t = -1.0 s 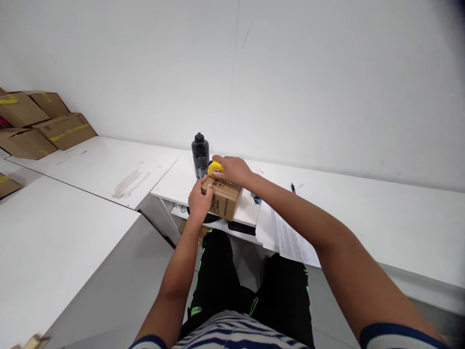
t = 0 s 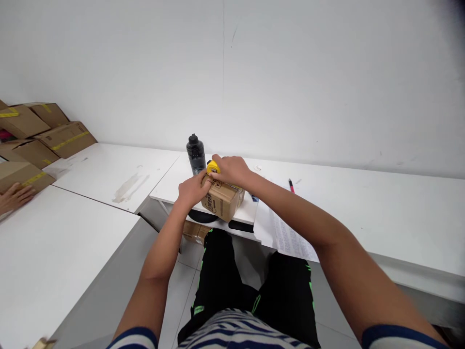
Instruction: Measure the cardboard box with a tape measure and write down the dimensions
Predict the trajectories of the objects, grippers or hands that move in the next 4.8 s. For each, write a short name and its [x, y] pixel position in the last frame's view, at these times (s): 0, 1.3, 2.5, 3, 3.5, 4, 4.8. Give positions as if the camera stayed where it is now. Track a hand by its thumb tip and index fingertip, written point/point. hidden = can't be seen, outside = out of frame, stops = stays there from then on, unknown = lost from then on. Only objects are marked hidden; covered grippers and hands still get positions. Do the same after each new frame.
yellow tape measure: [213, 169] [260, 195] [259, 197] [254, 190] [255, 193] [257, 196] [254, 187]
right hand: [211, 174]/[214, 162] [257, 201]/[257, 184] [255, 202]/[255, 184] [250, 196]/[250, 180] [251, 197]/[251, 181] [251, 201]/[254, 186] [251, 191]/[249, 178]

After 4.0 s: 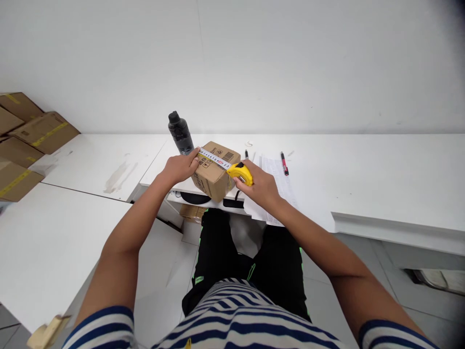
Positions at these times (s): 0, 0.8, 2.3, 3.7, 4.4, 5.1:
small cardboard box with yellow tape: [215, 172] [214, 171] [211, 166] [204, 160] stops
yellow tape measure: [241, 174] [237, 164] [264, 185] [299, 180] stops
red and black pen: [284, 164] [284, 164] [284, 164] [321, 148] stops
left hand: [198, 159]/[196, 148] [198, 159]/[197, 148] [204, 169]/[194, 155] [312, 179]/[299, 179] stops
right hand: [236, 179]/[239, 164] [234, 169]/[233, 156] [258, 188]/[269, 170] [301, 140]/[297, 152] [296, 146]/[299, 154] [297, 146]/[300, 155]

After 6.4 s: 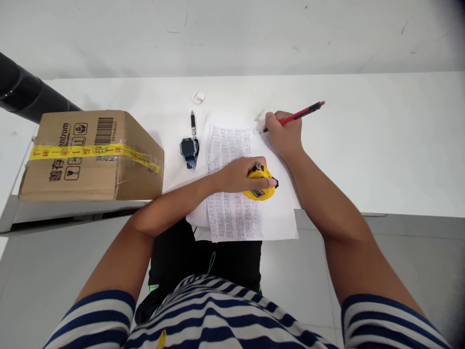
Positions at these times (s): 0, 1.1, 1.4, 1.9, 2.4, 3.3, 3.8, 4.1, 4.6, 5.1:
small cardboard box with yellow tape: [92, 157] [92, 157] [92, 157] [108, 170] [100, 182] [111, 162] stops
yellow tape measure: [260, 184] [132, 293] [136, 261] [147, 150] [133, 155] [75, 224] [76, 226] [76, 226] [79, 229] [82, 227]
red and black pen: [296, 116] [221, 207] stops
left hand: [277, 184]/[260, 179] [73, 348]/[116, 286] outside [11, 170]/[61, 173] outside/[9, 206] [60, 125]/[65, 147] [63, 123]/[68, 146] [59, 125]/[67, 147] [60, 125]/[66, 148] [64, 125]/[69, 147]
right hand: [266, 112]/[266, 129] [130, 302]/[137, 264] [138, 276]/[153, 224] [140, 175]/[142, 119] [134, 176]/[141, 134] outside/[40, 215] outside/[44, 216] outside/[45, 218] [4, 287]/[48, 219] [23, 278]/[55, 219]

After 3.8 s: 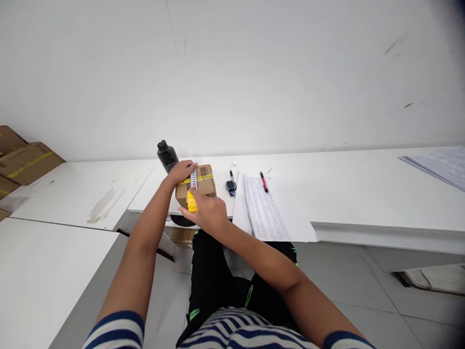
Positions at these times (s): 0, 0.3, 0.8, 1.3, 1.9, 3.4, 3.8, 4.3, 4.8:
yellow tape measure: [192, 202] [192, 202] [192, 204] [193, 204] [197, 205] [201, 243] stops
right hand: [178, 208]/[191, 190] [178, 209]/[191, 191] [179, 209]/[191, 191] [181, 210]/[192, 192] [185, 208]/[197, 193] [188, 251]/[197, 230] [188, 250]/[197, 229] [193, 248]/[197, 232] [193, 248]/[197, 233]

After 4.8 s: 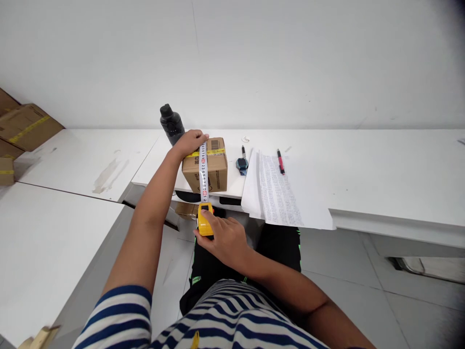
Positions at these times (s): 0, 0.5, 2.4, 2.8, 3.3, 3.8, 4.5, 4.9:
small cardboard box with yellow tape: [206, 165] [207, 165] [202, 173] [201, 172] [197, 168] [195, 169] [218, 171] [219, 173]
yellow tape measure: [206, 220] [201, 206] [170, 156] [181, 156] [227, 150] [221, 151] [210, 143] [211, 141]
left hand: [209, 136]/[202, 145] [209, 136]/[202, 145] [178, 172]/[174, 164] [175, 171]/[167, 159] [175, 170]/[172, 160] [176, 169]/[170, 159] [204, 178]/[189, 165] [213, 182]/[211, 169]
right hand: [198, 228]/[203, 213] [190, 212]/[197, 194] [167, 164]/[163, 146] [178, 165]/[171, 151] [224, 159]/[217, 146] [220, 158]/[212, 142] [206, 144]/[209, 132] [207, 144]/[208, 118]

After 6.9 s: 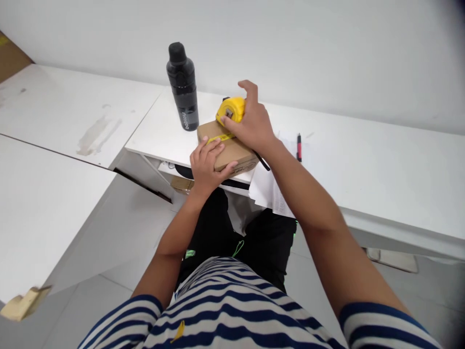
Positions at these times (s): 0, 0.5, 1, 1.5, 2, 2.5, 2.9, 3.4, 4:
small cardboard box with yellow tape: [229, 149] [204, 133] stops
yellow tape measure: [231, 112] [298, 186] [328, 172] [316, 165] stops
red and black pen: [299, 147] [299, 147] [291, 148] [351, 135] [344, 136] [347, 135] stops
left hand: [236, 163]/[224, 147] [284, 198]/[261, 160] [340, 177]/[330, 167] [332, 168]/[325, 165] [332, 166]/[322, 156] [334, 167]/[340, 156] [334, 163]/[337, 155] [331, 167]/[339, 161] [331, 167]/[338, 162]
right hand: [220, 117]/[235, 83] [316, 186]/[297, 173] [296, 134]/[298, 120] [332, 120]/[318, 134] [324, 124]/[313, 140] [324, 123]/[316, 140] [320, 126]/[317, 141] [321, 127]/[317, 141] [323, 129]/[321, 141]

